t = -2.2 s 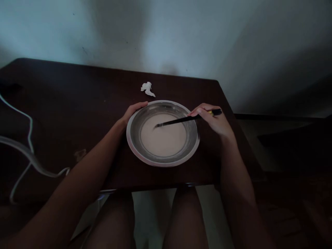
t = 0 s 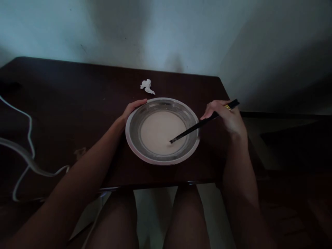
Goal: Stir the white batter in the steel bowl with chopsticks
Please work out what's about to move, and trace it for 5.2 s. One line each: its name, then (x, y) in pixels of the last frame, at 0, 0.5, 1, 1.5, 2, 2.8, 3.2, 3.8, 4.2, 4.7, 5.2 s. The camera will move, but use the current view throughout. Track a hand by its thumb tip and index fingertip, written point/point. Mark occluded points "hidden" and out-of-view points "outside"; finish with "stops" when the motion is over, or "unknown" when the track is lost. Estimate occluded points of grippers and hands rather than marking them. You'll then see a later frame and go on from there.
pair of black chopsticks with gold bands: (204, 122) (189, 125) (191, 116) (207, 115) (205, 120) (204, 120) (203, 120) (196, 115) (199, 115) (208, 119) (194, 124)
right hand: (209, 100)/(204, 117) (196, 109)/(194, 120) (200, 105)/(196, 115) (210, 97)/(205, 112) (210, 99)/(205, 116) (208, 99)/(204, 117) (207, 101)/(202, 117) (203, 102)/(199, 114) (204, 101)/(199, 113) (211, 98)/(206, 114) (201, 107)/(197, 120)

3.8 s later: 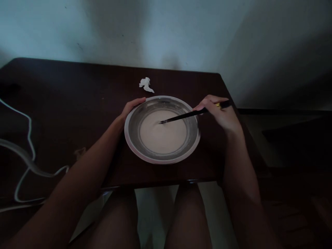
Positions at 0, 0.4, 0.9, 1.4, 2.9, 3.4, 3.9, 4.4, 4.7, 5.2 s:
pair of black chopsticks with gold bands: (196, 113) (198, 113) (208, 117) (193, 122) (206, 116) (190, 121) (192, 113) (206, 111) (191, 113) (207, 112)
right hand: (202, 100)/(198, 112) (204, 98)/(199, 111) (210, 94)/(206, 112) (200, 104)/(196, 118) (210, 93)/(204, 112) (198, 103)/(194, 117) (202, 99)/(196, 112) (211, 93)/(205, 109) (199, 102)/(194, 113) (212, 94)/(206, 111)

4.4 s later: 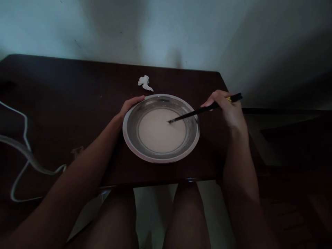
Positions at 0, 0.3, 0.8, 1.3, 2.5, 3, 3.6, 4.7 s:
pair of black chopsticks with gold bands: (205, 109) (189, 111) (206, 110) (208, 115) (200, 117) (191, 115) (203, 116) (211, 113)
right hand: (209, 91)/(204, 107) (197, 100)/(193, 111) (210, 91)/(205, 109) (219, 90)/(209, 112) (200, 101)/(202, 114) (195, 105)/(198, 115) (202, 99)/(203, 114) (208, 96)/(208, 111)

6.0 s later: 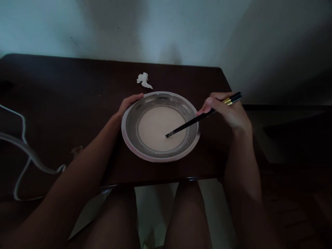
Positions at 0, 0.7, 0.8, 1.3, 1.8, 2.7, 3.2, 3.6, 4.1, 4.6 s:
pair of black chopsticks with gold bands: (203, 116) (208, 110) (202, 115) (191, 114) (200, 109) (210, 111) (199, 116) (197, 115) (195, 110) (208, 109)
right hand: (201, 98)/(202, 112) (205, 93)/(206, 109) (201, 98)/(202, 112) (195, 101)/(196, 112) (202, 95)/(202, 108) (207, 92)/(207, 109) (199, 100)/(201, 113) (197, 102)/(199, 113) (198, 99)/(199, 110) (205, 93)/(206, 108)

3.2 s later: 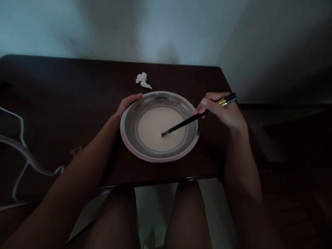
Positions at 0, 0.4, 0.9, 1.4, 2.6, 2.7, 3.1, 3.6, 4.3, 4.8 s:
pair of black chopsticks with gold bands: (199, 116) (197, 115) (195, 110) (207, 108) (207, 112) (199, 116) (195, 117) (191, 112) (194, 116) (197, 109)
right hand: (198, 99)/(200, 113) (196, 101)/(199, 112) (197, 99)/(199, 110) (204, 92)/(205, 108) (203, 94)/(205, 110) (197, 101)/(200, 114) (194, 102)/(198, 114) (195, 101)/(197, 111) (196, 102)/(198, 113) (199, 96)/(200, 108)

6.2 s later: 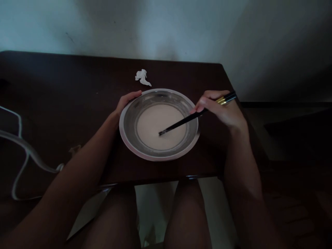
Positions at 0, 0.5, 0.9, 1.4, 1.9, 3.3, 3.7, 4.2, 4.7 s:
pair of black chopsticks with gold bands: (198, 114) (193, 109) (193, 109) (209, 106) (203, 113) (210, 105) (205, 106) (214, 109) (199, 114)
right hand: (197, 98)/(199, 111) (196, 98)/(197, 108) (194, 98)/(197, 108) (206, 88)/(207, 105) (200, 95)/(202, 111) (204, 89)/(206, 105) (203, 90)/(204, 105) (208, 88)/(209, 107) (197, 98)/(199, 111)

